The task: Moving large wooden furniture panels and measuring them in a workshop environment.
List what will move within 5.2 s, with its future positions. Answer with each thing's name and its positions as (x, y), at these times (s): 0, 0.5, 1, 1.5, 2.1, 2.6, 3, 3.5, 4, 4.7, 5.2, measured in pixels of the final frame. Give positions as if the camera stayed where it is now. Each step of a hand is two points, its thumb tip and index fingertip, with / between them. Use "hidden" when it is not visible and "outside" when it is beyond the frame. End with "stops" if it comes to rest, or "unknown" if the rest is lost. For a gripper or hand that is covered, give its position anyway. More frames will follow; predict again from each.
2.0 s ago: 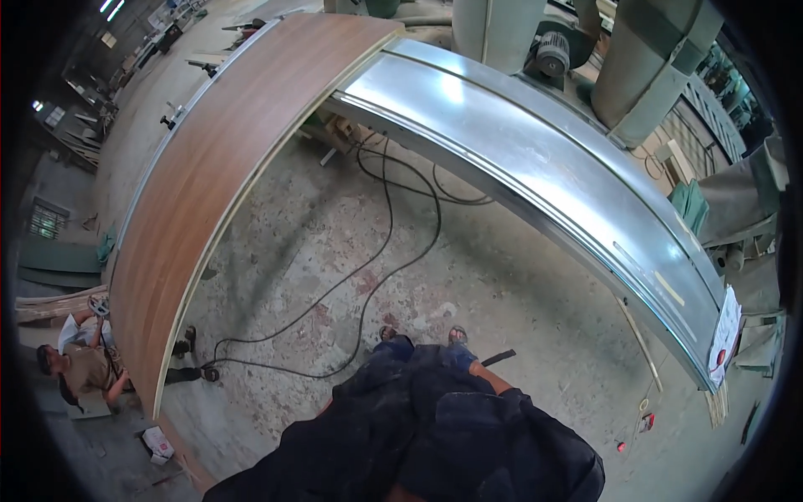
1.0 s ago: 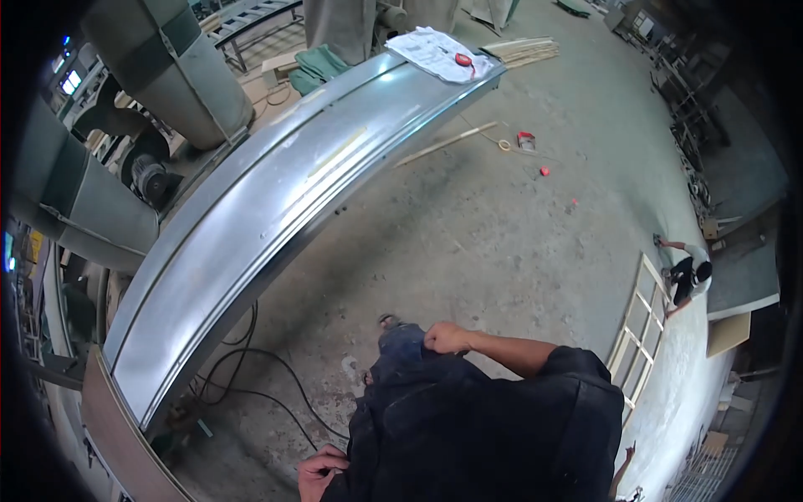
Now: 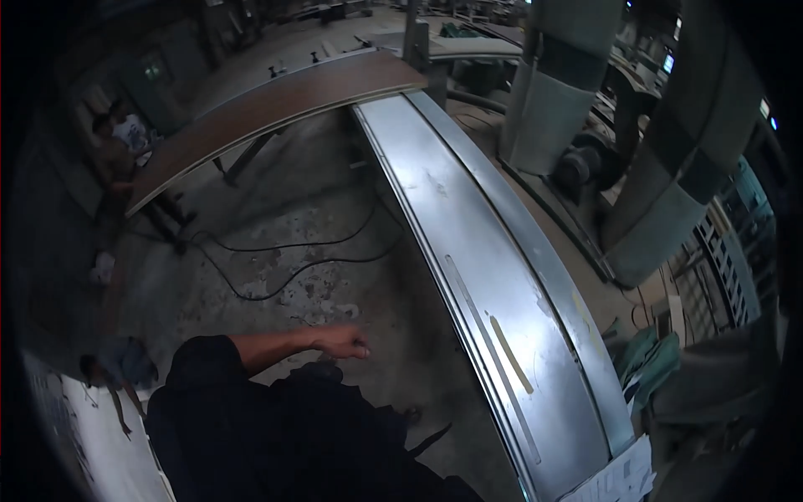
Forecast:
red tape measure: (504, 446) (384, 316) (253, 275) (172, 210) (197, 148) (219, 139) (177, 166) (120, 201) (122, 202) stops
left hand: (367, 352)/(368, 351) (375, 318)/(385, 305) (256, 278)/(260, 278) (183, 253)/(183, 257) (208, 168)/(205, 174) (235, 145)/(235, 149) (190, 172)/(189, 175) (131, 212)/(131, 214) stops
right hand: outside (368, 333)/(379, 319) (290, 245)/(289, 251) (356, 133)/(351, 139) (326, 110)/(323, 114) (246, 210)/(247, 215) (224, 257)/(228, 264) (206, 265)/(213, 272) (204, 293)/(207, 299) (173, 263)/(174, 272) (182, 272)/(185, 277)

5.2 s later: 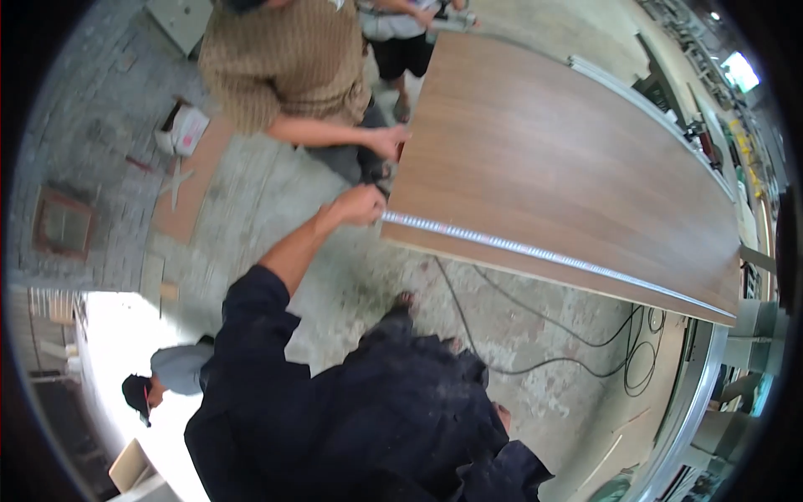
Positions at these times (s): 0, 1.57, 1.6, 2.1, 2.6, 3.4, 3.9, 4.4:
red tape measure: (374, 208) (367, 208) (368, 207) (365, 208) (426, 258) (509, 300) (572, 299) (575, 325)
large brown wooden panel: (590, 176) (590, 176) (590, 176) (590, 176) (590, 176) (590, 176) (590, 176) (614, 200)
left hand: (377, 209)/(376, 213) (375, 221)/(373, 217) (376, 221)/(374, 216) (374, 219)/(367, 214) (437, 264)/(426, 262) (516, 304)/(504, 307) (588, 293)/(580, 302) (580, 293)/(579, 308)
right hand: (489, 402)/(487, 406) (494, 377)/(490, 376) (495, 376)/(491, 376) (514, 341)/(506, 340) (641, 293)/(637, 285) (602, 284)/(592, 281) (710, 274)/(704, 263) (697, 326)/(684, 327)

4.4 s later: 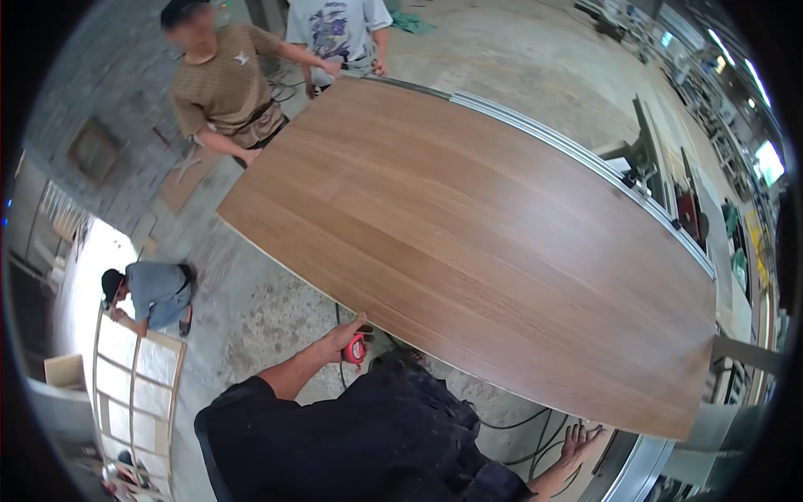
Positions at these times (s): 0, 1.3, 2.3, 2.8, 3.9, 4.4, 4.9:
red tape measure: (355, 348) (417, 381) (361, 387) (328, 364) (308, 351) (283, 327) hidden
large brown wooden panel: (489, 245) (535, 274) (572, 335) (532, 320) (504, 300) (521, 303) (522, 294)
left hand: (366, 315)/(372, 335) (412, 352)/(418, 359) (356, 355)/(362, 353) (322, 332)/(335, 337) (303, 314)/(314, 318) (276, 291)/(290, 304) (287, 305)/(297, 327)
right hand: (605, 427)/(590, 426) (617, 396)/(608, 383) (582, 446)/(576, 435) (564, 443)/(559, 430) (567, 439)/(563, 427) (524, 445)/(518, 432) (541, 449)/(537, 435)

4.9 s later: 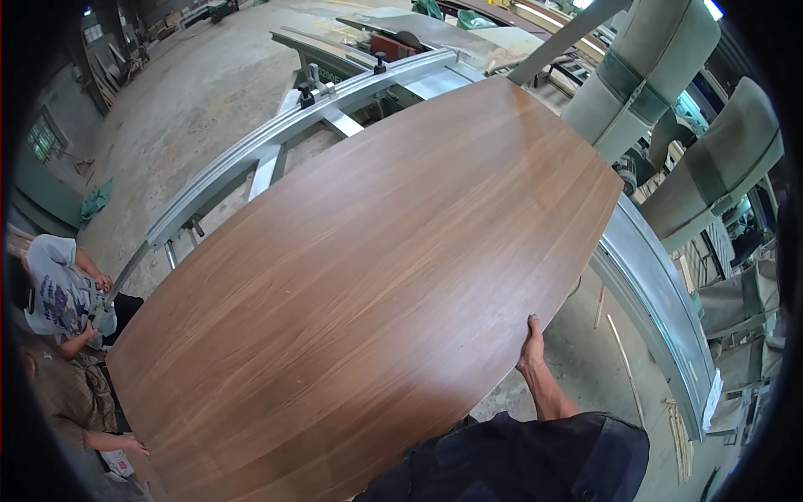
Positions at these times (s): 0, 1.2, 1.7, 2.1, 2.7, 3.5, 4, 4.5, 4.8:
red tape measure: hidden (331, 488) (335, 488) outside outside outside outside (146, 478) (124, 431)
large brown wooden panel: (364, 289) (372, 289) (339, 301) (320, 298) (314, 291) (293, 332) (334, 356) (125, 310) (158, 333)
left hand: outside/(327, 501) (295, 482)/(306, 472) (297, 477)/(313, 470) (327, 500)/(346, 496) outside outside outside (138, 465)/(142, 470) (120, 424)/(123, 427)
right hand: (533, 318)/(517, 315) (518, 295)/(502, 295) (475, 339)/(463, 338) (434, 377)/(423, 370) (454, 363)/(444, 355) (313, 471)/(333, 458) (311, 487)/(308, 471) outside (202, 493)/(205, 492)

